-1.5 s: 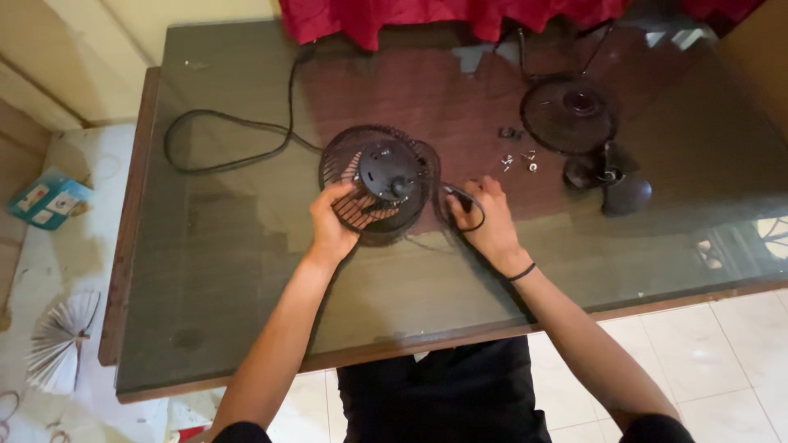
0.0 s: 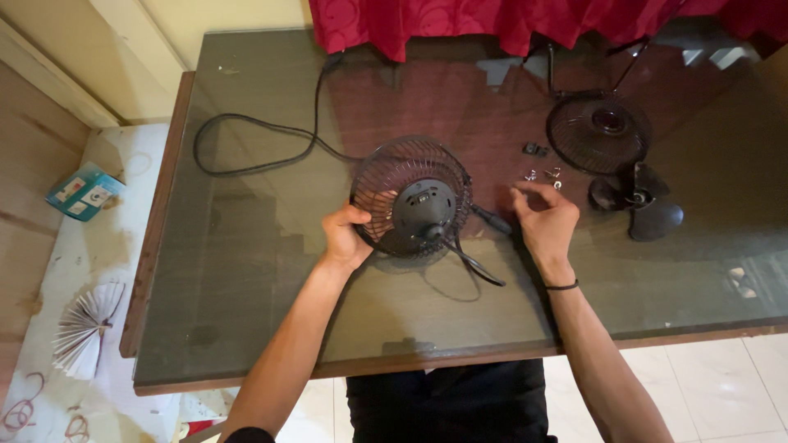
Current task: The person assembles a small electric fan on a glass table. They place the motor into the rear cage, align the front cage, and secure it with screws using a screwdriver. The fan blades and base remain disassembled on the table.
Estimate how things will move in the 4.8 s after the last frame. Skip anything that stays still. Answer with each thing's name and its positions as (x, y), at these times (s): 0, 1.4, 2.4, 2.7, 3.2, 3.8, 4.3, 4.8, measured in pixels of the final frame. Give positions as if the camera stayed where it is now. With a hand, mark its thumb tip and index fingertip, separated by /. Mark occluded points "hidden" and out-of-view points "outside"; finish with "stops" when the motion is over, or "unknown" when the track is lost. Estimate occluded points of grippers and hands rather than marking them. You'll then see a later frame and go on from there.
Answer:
small silver screw: hidden (439, 205) (436, 212) (428, 200) (423, 198) (419, 195) stops
left hand: (361, 213)/(388, 188) (381, 231)/(401, 205) (381, 240)/(401, 200) (391, 232)/(400, 199) (384, 227)/(393, 192) (379, 222)/(389, 189) stops
right hand: (514, 187)/(520, 180) (446, 202)/(461, 189) (439, 213)/(464, 192) (434, 201)/(454, 190) (426, 201)/(444, 176) (429, 196)/(439, 169) (429, 197)/(448, 161) (421, 202)/(436, 171)

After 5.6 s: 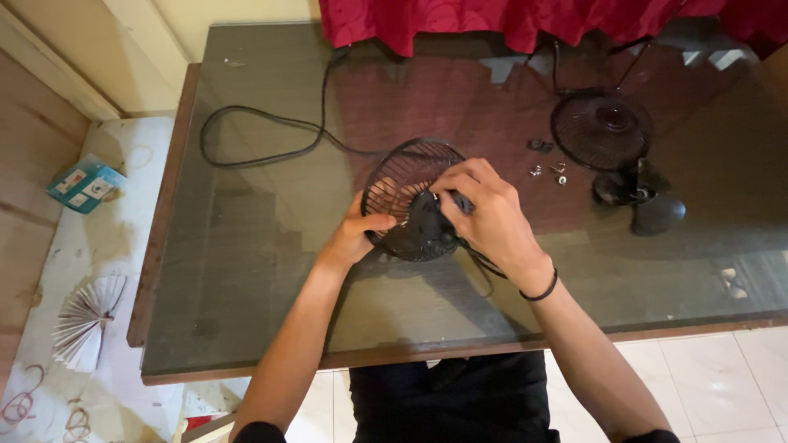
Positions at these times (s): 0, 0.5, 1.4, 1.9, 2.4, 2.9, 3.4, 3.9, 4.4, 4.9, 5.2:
small silver screw: (435, 194) (436, 200) (436, 193) (436, 323) (436, 433) (441, 354) (447, 269) (453, 179) (452, 175) (437, 191) (435, 188)
left hand: (387, 221)/(402, 186) (388, 223)/(407, 186) (390, 226)/(406, 185) (378, 202)/(378, 192) (375, 192)/(388, 176) (374, 194)/(384, 179) (380, 199)/(385, 179) (386, 211)/(405, 185) (383, 215)/(398, 181) (388, 217)/(405, 185) (389, 218)/(404, 193)
right hand: (441, 195)/(437, 185) (442, 201)/(440, 189) (447, 199)/(443, 184) (471, 227)/(466, 212) (504, 370)/(489, 372) (440, 440)/(432, 434) (445, 392)/(438, 386) (459, 175)/(482, 149) (465, 182)/(486, 156) (444, 194)/(473, 166) (443, 189)/(474, 158)

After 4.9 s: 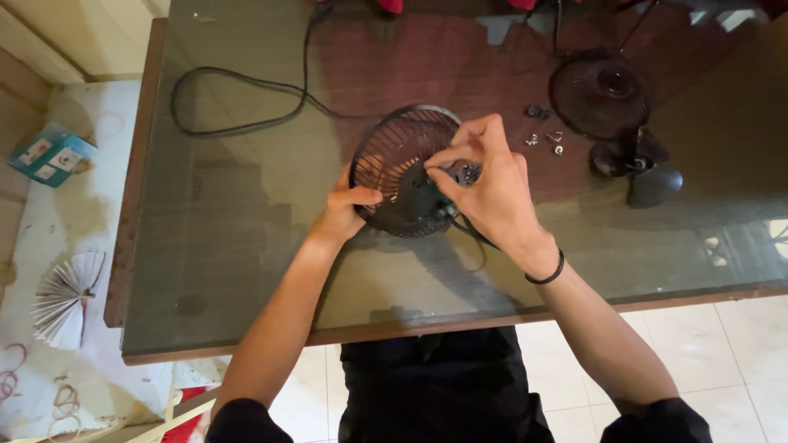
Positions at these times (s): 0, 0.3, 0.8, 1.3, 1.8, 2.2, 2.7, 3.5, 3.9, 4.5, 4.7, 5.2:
black-handled screwdriver: hidden hidden hidden hidden hidden hidden hidden hidden hidden (503, 176) (542, 133) (472, 166)
small silver screw: (426, 169) (424, 165) (425, 166) (425, 164) (425, 158) (420, 155) (420, 151) stops
left hand: (373, 195)/(391, 158) (375, 195)/(391, 167) (377, 195)/(388, 168) (380, 193)/(387, 165) (382, 191)/(389, 164) (381, 189)/(387, 166) (386, 186)/(391, 154) (385, 185)/(394, 152) (381, 181)/(388, 149) (380, 185)/(383, 153) (385, 187)/(388, 154) (388, 191)/(391, 159)
right hand: (433, 170)/(466, 139) (432, 165)/(466, 131) (432, 166)/(471, 131) (435, 161)/(476, 138) (430, 163)/(457, 135) (427, 161)/(451, 133) (426, 153)/(453, 130) (425, 150)/(448, 120) (459, 130)/(479, 113) (511, 179)/(515, 171) (566, 142)/(559, 132) (480, 172)/(479, 152)

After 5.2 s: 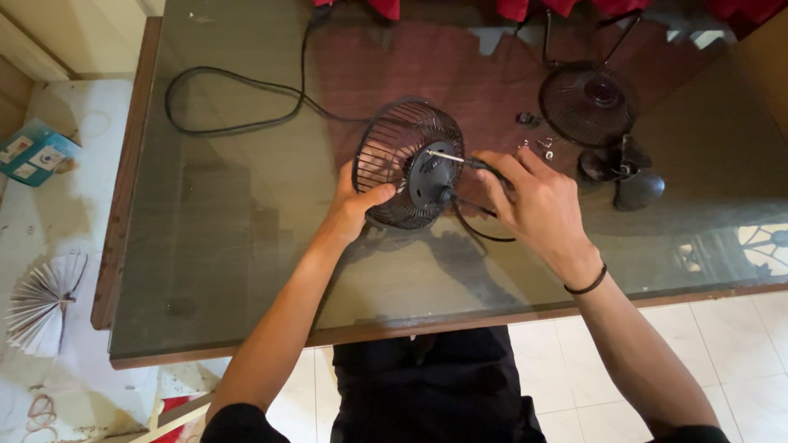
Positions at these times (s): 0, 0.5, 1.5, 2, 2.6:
black-handled screwdriver: (478, 165) (482, 170) stops
small silver screw: (428, 151) (431, 152) (432, 152) (441, 162) (431, 155)
left hand: (391, 190)/(394, 160) (394, 191)/(394, 164) (403, 196)/(402, 166) (408, 206)/(411, 173) (400, 199)/(398, 168)
right hand: (483, 173)/(482, 154) (480, 179)/(493, 156) (485, 182)/(496, 163) (489, 191)/(495, 168) (485, 185)/(491, 162)

